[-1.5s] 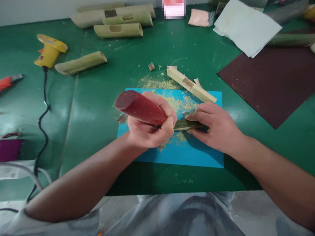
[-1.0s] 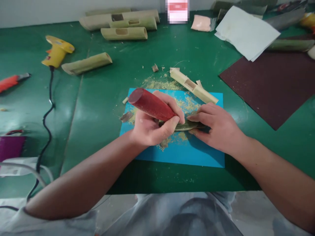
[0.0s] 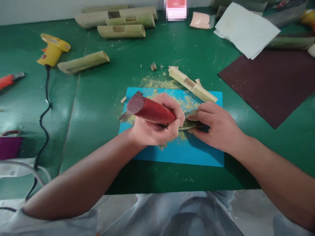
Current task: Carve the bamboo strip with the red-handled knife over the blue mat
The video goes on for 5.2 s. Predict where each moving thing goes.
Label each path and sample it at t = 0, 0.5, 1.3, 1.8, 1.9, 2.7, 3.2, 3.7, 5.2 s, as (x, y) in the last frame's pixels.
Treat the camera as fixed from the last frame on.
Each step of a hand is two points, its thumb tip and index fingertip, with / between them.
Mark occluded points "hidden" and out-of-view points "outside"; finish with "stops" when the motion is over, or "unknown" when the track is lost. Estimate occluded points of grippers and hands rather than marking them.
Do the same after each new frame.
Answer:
red-handled carving knife: (157, 113) (156, 109) (158, 107) (155, 109) (151, 109) (146, 108) (155, 108) (155, 104) (151, 100)
dark green bamboo strip: (185, 125) (185, 125) (185, 124) (184, 124) (183, 124) (182, 124) (182, 124) (180, 126) (173, 129)
left hand: (183, 126)/(179, 122) (185, 124)/(179, 120) (190, 122)/(181, 118) (181, 117)/(174, 116) (178, 115)/(172, 117) (173, 112)/(166, 116) (176, 113)/(174, 121) (178, 107)/(167, 118) (177, 98)/(165, 114)
right hand: (191, 126)/(187, 123) (190, 127)/(188, 123) (192, 127)/(187, 123) (192, 127)/(187, 122) (191, 127)/(187, 122) (191, 126)/(188, 121) (190, 127)/(189, 123) (182, 131)/(186, 125) (173, 136)/(177, 131)

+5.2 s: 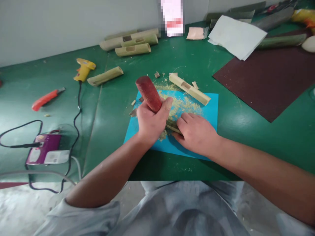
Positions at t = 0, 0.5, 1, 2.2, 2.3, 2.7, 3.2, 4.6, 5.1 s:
red-handled carving knife: (153, 100) (149, 107) (151, 116) (145, 105) (145, 105) (145, 103) (148, 102) (149, 97) (158, 98)
dark green bamboo strip: (173, 126) (174, 126) (174, 125) (176, 123) (175, 123) (175, 122) (176, 120) stops
left hand: (173, 97)/(165, 111) (169, 101)/(164, 115) (167, 110)/(165, 118) (165, 99)/(161, 112) (166, 100)/(161, 112) (167, 98)/(162, 112) (168, 97)/(163, 109) (169, 94)/(162, 107) (174, 101)/(165, 110)
right hand: (174, 132)/(177, 128) (174, 130)/(178, 128) (174, 130)/(177, 127) (178, 128)/(181, 123) (178, 128)/(180, 123) (178, 127)/(181, 124) (176, 125)/(179, 122) (176, 123)/(180, 120) (176, 121)/(180, 120)

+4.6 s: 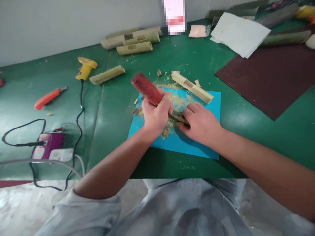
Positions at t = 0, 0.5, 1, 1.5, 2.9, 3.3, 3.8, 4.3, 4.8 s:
red-handled carving knife: (153, 95) (161, 96) (153, 97) (155, 98) (154, 104) (159, 105) (161, 100) (163, 100) (164, 98)
dark green bamboo strip: (179, 117) (179, 117) (180, 116) (180, 116) (184, 118) stops
left hand: (172, 92)/(165, 105) (177, 99)/(169, 108) (174, 93)/(166, 106) (175, 93)/(169, 104) (179, 97)/(175, 110) stops
right hand: (179, 122)/(182, 118) (179, 120)/(182, 118) (181, 120)/(184, 116) (181, 119)/(184, 116) (193, 122)/(194, 120) (191, 124)/(189, 119) (186, 125)/(187, 122) stops

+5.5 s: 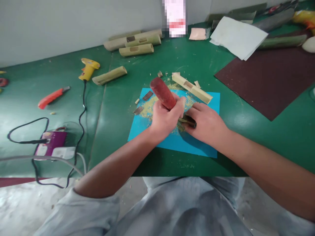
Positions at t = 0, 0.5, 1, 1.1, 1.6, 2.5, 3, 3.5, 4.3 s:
red-handled carving knife: (167, 98) (176, 94) (166, 88) (169, 89) (170, 90) (170, 90) (169, 92) (168, 96) (166, 95)
left hand: (183, 98)/(179, 109) (186, 96)/(181, 105) (183, 93)/(176, 103) (185, 93)/(178, 104) (187, 94)/(180, 104) (187, 92)/(178, 104) (183, 96)/(179, 106) (181, 99)/(178, 109) (181, 97)/(176, 108)

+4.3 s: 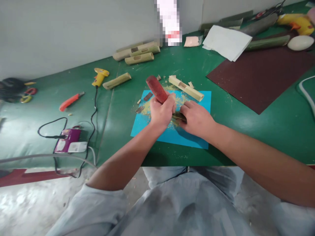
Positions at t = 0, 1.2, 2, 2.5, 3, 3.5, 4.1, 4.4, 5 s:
red-handled carving knife: (160, 94) (162, 93) (162, 91) (134, 80) (130, 73) (143, 85) (147, 89) (146, 89) (151, 87)
dark green bamboo strip: (178, 116) (179, 116) (177, 115) (173, 113) (175, 112) (172, 111) (171, 115) (171, 115) (173, 111)
left hand: (174, 95)/(170, 104) (176, 96)/(171, 105) (175, 94)/(171, 104) (154, 79)/(150, 94) (142, 65)/(148, 85) (156, 83)/(156, 92) (159, 87)/(158, 96) (159, 87)/(158, 95) (163, 90)/(165, 84)
right hand: (178, 118)/(180, 116) (179, 118)/(180, 117) (180, 117)/(181, 118) (181, 118)/(182, 116) (183, 113)/(182, 109) (185, 109)/(184, 104) (190, 100)/(185, 96) (187, 104)/(184, 100) (183, 109)/(182, 107)

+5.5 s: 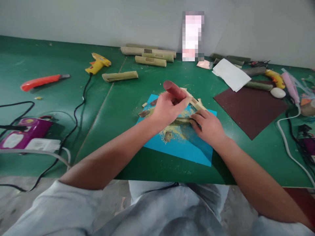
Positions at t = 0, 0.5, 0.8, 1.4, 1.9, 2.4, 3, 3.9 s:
red-handled carving knife: (177, 93) (175, 97) (186, 103) (215, 105) (208, 112) (211, 111) (200, 112) (205, 109)
left hand: (190, 98)/(187, 101) (187, 102)/(185, 98) (192, 107)/(192, 89) (181, 113)/(177, 108) (181, 121)/(179, 117) (181, 120)/(179, 117) (181, 121)/(180, 119) (182, 124)/(181, 120)
right hand: (190, 120)/(190, 118) (195, 118)/(192, 110) (185, 119)/(189, 102) (202, 103)/(206, 104) (196, 114)/(197, 107) (194, 109)/(200, 108) (186, 108)/(190, 114) (187, 102)/(191, 112)

